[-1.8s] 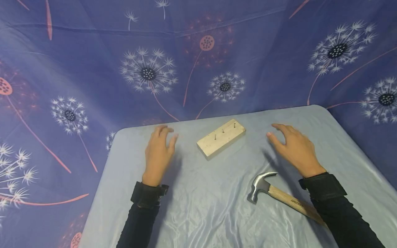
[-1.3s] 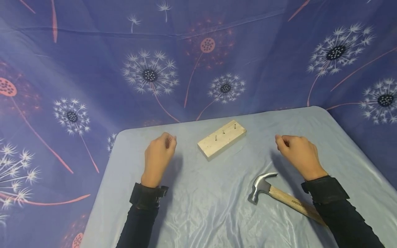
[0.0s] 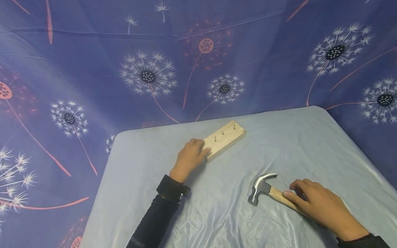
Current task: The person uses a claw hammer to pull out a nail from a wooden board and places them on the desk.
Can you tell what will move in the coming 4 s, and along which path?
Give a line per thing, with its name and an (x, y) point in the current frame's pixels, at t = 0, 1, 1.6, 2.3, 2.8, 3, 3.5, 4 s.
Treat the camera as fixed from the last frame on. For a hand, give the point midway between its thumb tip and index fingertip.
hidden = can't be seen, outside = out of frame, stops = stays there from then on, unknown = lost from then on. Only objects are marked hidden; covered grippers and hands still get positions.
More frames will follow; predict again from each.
claw hammer with wooden handle: (290, 203) (289, 201) (289, 193) (286, 186) (284, 181) (284, 177) (280, 169) (274, 164)
small wooden board: (221, 140) (222, 139) (222, 138) (222, 139) (221, 141) (216, 142) (203, 146) (197, 152)
small metal nail: (234, 127) (234, 127) (234, 127) (234, 126) (233, 128) (228, 128) (215, 132) (207, 136)
small metal nail: (223, 132) (223, 132) (223, 132) (223, 132) (222, 134) (217, 134) (205, 140) (197, 143)
left hand: (208, 147) (211, 148) (211, 147) (212, 152) (211, 154) (207, 155) (195, 159) (189, 166)
right hand: (291, 196) (288, 206) (286, 196) (283, 190) (282, 185) (281, 181) (278, 171) (272, 165)

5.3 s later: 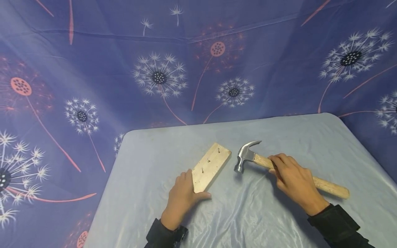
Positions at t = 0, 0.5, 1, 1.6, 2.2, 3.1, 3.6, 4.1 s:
claw hammer with wooden handle: (275, 167) (272, 166) (267, 166) (263, 171) (261, 167) (258, 158) (252, 154) (251, 152)
left hand: (202, 184) (214, 154) (232, 153) (237, 166) (235, 166) (232, 161) (226, 158) (224, 157)
right hand: (272, 166) (269, 166) (263, 167) (258, 172) (257, 168) (273, 163) (275, 155) (275, 153)

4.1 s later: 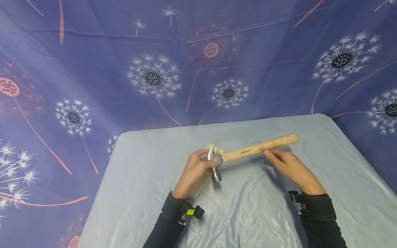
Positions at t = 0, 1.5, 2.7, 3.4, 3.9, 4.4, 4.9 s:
claw hammer with wooden handle: (245, 152) (250, 147) (255, 148) (256, 144) (245, 144) (233, 136) (219, 134)
left hand: (218, 158) (224, 162) (217, 157) (197, 169) (196, 183) stops
right hand: (269, 153) (267, 140) (272, 139) (268, 136) (250, 136) (232, 130) (215, 121)

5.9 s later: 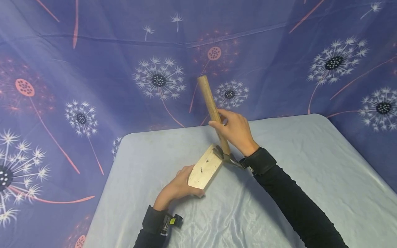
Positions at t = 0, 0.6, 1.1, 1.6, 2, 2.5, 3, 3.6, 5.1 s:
claw hammer with wooden handle: (218, 128) (218, 126) (220, 127) (223, 127) (235, 129) (243, 134) (248, 137) (245, 141) (240, 144)
small metal nail: (217, 152) (217, 152) (217, 150) (216, 150) (218, 150) (218, 152) (218, 154) (212, 161) (203, 163)
left hand: (202, 180) (203, 180) (204, 182) (203, 182) (204, 182) (202, 182) (204, 182) (198, 169) (198, 165)
right hand: (213, 116) (215, 118) (217, 120) (222, 122) (234, 126) (245, 131) (250, 133) (247, 137) (242, 143)

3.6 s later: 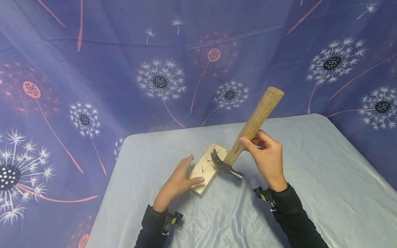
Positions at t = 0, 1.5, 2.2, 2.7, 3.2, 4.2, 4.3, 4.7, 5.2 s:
claw hammer with wooden handle: (244, 139) (239, 143) (246, 141) (245, 142) (240, 144) (215, 140) (212, 138) (206, 135) (202, 134)
small metal nail: (212, 160) (204, 162) (174, 166) (175, 171) stops
left hand: (199, 168) (199, 164) (179, 165) (175, 171) (184, 167) (200, 180) stops
right hand: (246, 136) (241, 142) (248, 140) (247, 141) (241, 142) (213, 136) (209, 134) (199, 130) (194, 129)

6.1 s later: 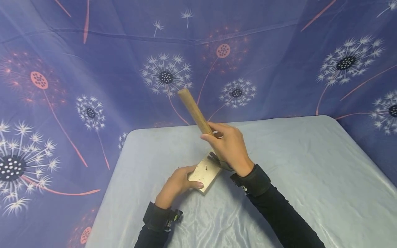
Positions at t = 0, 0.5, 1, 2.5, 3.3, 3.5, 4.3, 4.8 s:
claw hammer with wooden handle: (210, 134) (215, 136) (219, 136) (237, 136) (229, 140) stops
small metal nail: (213, 158) (214, 158) (213, 157) (214, 156) (204, 162) (202, 160) (173, 167) (174, 170)
left hand: (202, 176) (202, 176) (201, 176) (202, 175) (207, 167) (203, 161) (180, 166) (174, 174)
right hand: (205, 130) (212, 133) (220, 134) (239, 133) (230, 137) stops

